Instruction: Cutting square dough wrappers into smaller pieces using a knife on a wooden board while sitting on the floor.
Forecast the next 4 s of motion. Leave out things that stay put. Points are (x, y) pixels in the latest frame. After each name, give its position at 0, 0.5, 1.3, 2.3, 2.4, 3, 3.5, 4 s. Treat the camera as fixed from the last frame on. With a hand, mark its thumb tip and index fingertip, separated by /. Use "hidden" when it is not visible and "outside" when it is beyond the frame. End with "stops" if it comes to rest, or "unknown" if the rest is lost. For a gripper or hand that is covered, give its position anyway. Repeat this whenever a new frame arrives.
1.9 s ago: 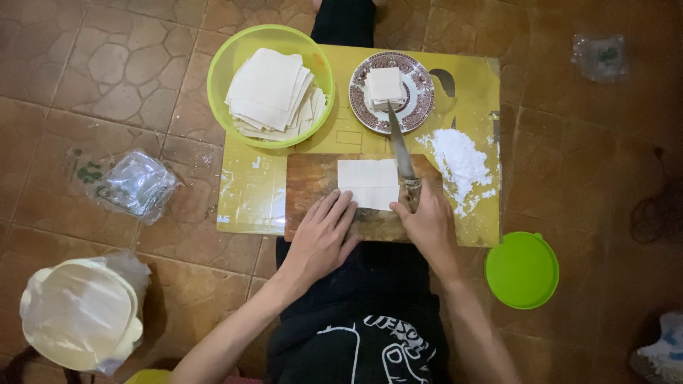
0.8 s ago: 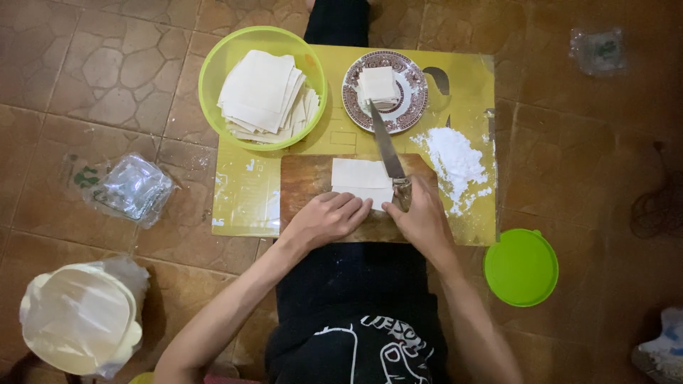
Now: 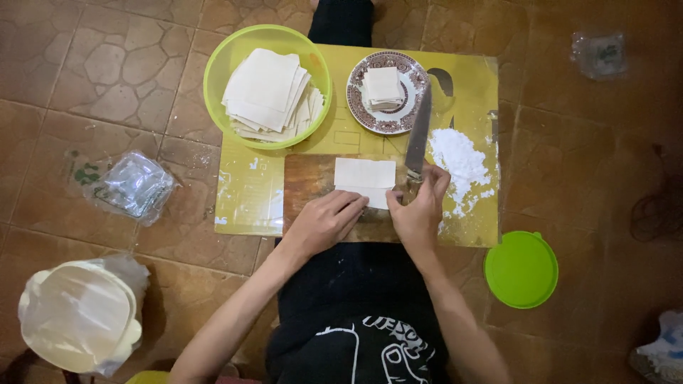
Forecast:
kitchen knife: (417, 147) (426, 119) (410, 132) (384, 195) (378, 199) (371, 194) (380, 212) (406, 203)
left hand: (360, 208)/(363, 203) (356, 198)/(363, 166) (344, 193)/(351, 160) (352, 201)/(350, 182) (352, 199)/(350, 183) (352, 199)/(352, 185) (352, 196)/(350, 182) (358, 203)/(341, 183)
right hand: (396, 197)/(417, 164) (390, 200)/(415, 158) (397, 175)/(408, 174) (388, 237)/(397, 226) (389, 241)/(392, 203) (391, 244)/(377, 201) (405, 271)/(389, 225) (409, 230)/(411, 211)

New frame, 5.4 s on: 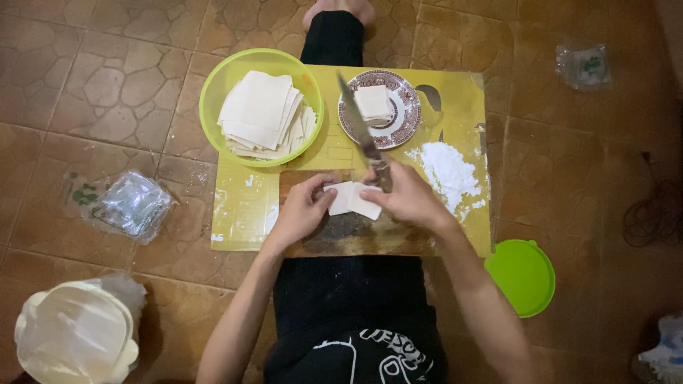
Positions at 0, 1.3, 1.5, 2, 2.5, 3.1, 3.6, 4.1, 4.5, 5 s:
kitchen knife: (364, 137) (420, 70) (412, 41) (405, 43) (359, 40) (336, 63) (340, 84) (459, 93) (500, 160) (486, 170)
white dough wrapper (halved): (353, 198) (374, 134) (380, 99) (380, 98) (375, 102) (367, 101) (367, 109) (372, 103) stops
square white dough wrapper: (257, 107) (257, 107) (257, 107) (257, 107) (257, 107) (257, 107) (257, 107) (257, 107) (262, 114) (303, 154)
left hand: (334, 191)/(341, 183) (366, 145)/(361, 108) (371, 132)/(358, 93) (353, 155)/(345, 123) (335, 173)/(331, 138) (303, 177)/(296, 141) (279, 162)/(269, 126) (285, 131)/(266, 97) (254, 109)/(253, 90) (267, 139)/(265, 117)
right hand: (358, 202)/(367, 189) (385, 138)/(404, 130) (395, 95)/(408, 89) (397, 96)/(403, 87) (388, 92)/(393, 75) (365, 114)/(366, 94) (369, 133)/(371, 100) (424, 142)/(445, 139) (461, 186)/(479, 199) (453, 200)/(471, 212)

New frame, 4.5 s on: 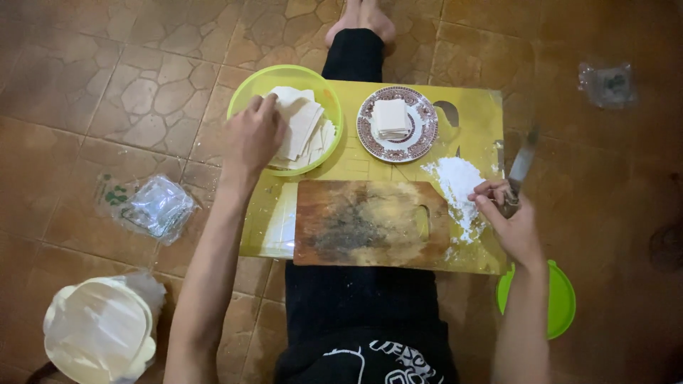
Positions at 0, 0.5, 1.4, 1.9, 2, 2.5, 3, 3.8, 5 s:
kitchen knife: (520, 173) (505, 182) (436, 209) (371, 226) (371, 226) (365, 225) (367, 222) (367, 221) (405, 275)
square white dough wrapper: (286, 122) (325, 161) (362, 221) stops
left hand: (278, 117)/(278, 99) (292, 145)/(291, 124) (337, 207)/(348, 202) (361, 238)/(350, 207) (365, 235)/(350, 207) (350, 251)/(343, 207) (354, 249)/(345, 209) (357, 237)/(371, 177) (359, 229)/(371, 171)
right hand: (479, 197)/(498, 211) (471, 211)/(489, 224) (437, 236)/(436, 231) (392, 269)/(384, 234) (389, 270)/(381, 232) (383, 279)/(376, 234) (387, 274)/(375, 230) (389, 276)/(371, 230) (429, 326)/(424, 277)

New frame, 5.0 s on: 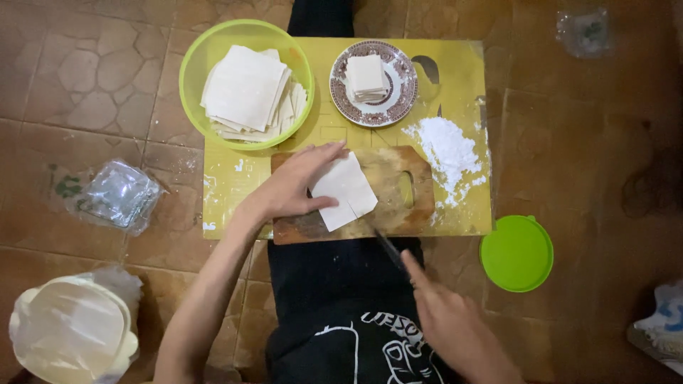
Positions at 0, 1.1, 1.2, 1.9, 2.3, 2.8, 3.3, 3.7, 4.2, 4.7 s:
kitchen knife: (388, 247) (384, 151) (385, 142) (400, 131) (352, 137) (341, 165) (356, 145) (355, 131) (384, 141) (388, 138)
square white dough wrapper: (341, 192) (347, 194) (350, 192) (327, 195) (337, 187) (332, 190) (331, 190) (343, 174) (357, 181) (356, 176)
left hand: (338, 205)/(345, 141) (353, 173)/(353, 162) (352, 170)/(353, 159) (327, 176)/(335, 138) (312, 158)/(316, 135) (318, 172)/(319, 144) (315, 165)/(324, 150) (338, 188)/(329, 145) (331, 188)/(341, 181) (327, 187)/(338, 169)
right hand: (415, 296)/(408, 248) (360, 199)/(393, 181) (357, 192)/(395, 172) (387, 181)/(404, 172) (335, 195)/(361, 166) (344, 208)/(354, 187) (343, 198)/(356, 182) (362, 180)/(366, 165) (371, 195)/(386, 179) (372, 185)/(386, 176)

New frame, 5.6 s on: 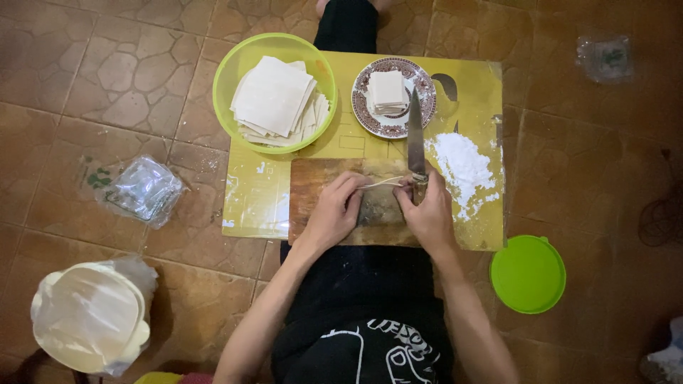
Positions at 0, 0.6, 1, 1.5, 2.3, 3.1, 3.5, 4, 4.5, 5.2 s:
kitchen knife: (416, 145) (418, 142) (418, 142) (388, 146) (419, 221) (374, 211) (372, 210) (370, 210) (416, 240) (351, 163)
square white dough wrapper: (381, 183) (378, 184) (371, 187) (363, 196) (367, 196) (365, 196) (364, 192) (366, 194) stops
left hand: (360, 192)/(375, 185) (360, 190)/(371, 179) (352, 190)/(359, 165) (341, 221)/(335, 191) (352, 219)/(347, 201) (353, 213)/(350, 200) (353, 210)/(353, 199) (353, 213)/(353, 199) (360, 215)/(341, 183) (359, 219)/(349, 197)
right hand: (395, 196)/(413, 177) (395, 188)/(413, 172) (395, 187)/(409, 173) (384, 194)/(398, 180) (400, 232)/(410, 220) (389, 262)/(384, 227) (397, 265)/(377, 223) (400, 263)/(377, 227) (441, 284)/(449, 249) (381, 209)/(386, 186)

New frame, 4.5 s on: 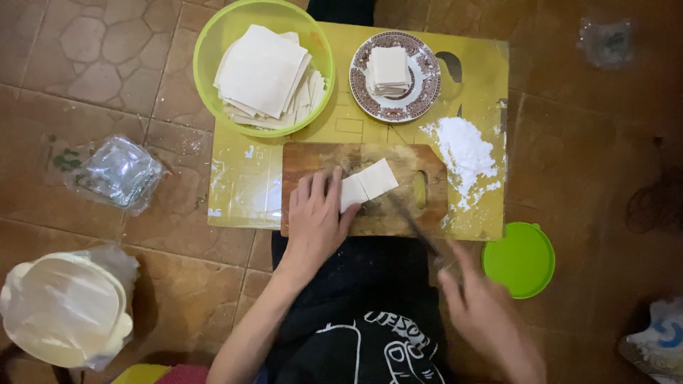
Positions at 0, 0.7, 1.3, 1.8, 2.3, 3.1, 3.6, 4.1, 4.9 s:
kitchen knife: (416, 229) (348, 147) (376, 135) (408, 119) (387, 142) (433, 96) (436, 4) (468, 30) (500, 115)
square white dough wrapper: (367, 185) (365, 185) (344, 188) (361, 180) (364, 183) (380, 151) (394, 57) (387, 63) (387, 63)
square white dough wrapper: (263, 70) (263, 70) (263, 70) (263, 70) (263, 70) (263, 70) (263, 70) (263, 70) (257, 54)
left hand: (358, 203)/(338, 169) (357, 207)/(346, 184) (337, 188)/(337, 177) (342, 183)/(346, 158) (347, 187)/(351, 160) (369, 159)/(373, 123) (380, 60)/(382, 45) (294, 90)/(273, 60) (238, 60)/(246, 42)
right hand: (442, 275)/(450, 238) (380, 196)/(385, 172) (391, 190)/(394, 180) (371, 178)/(390, 171) (360, 207)/(394, 169) (392, 155)/(412, 147) (411, 60)/(420, 52) (430, 88)/(440, 91) (459, 156)/(465, 164)

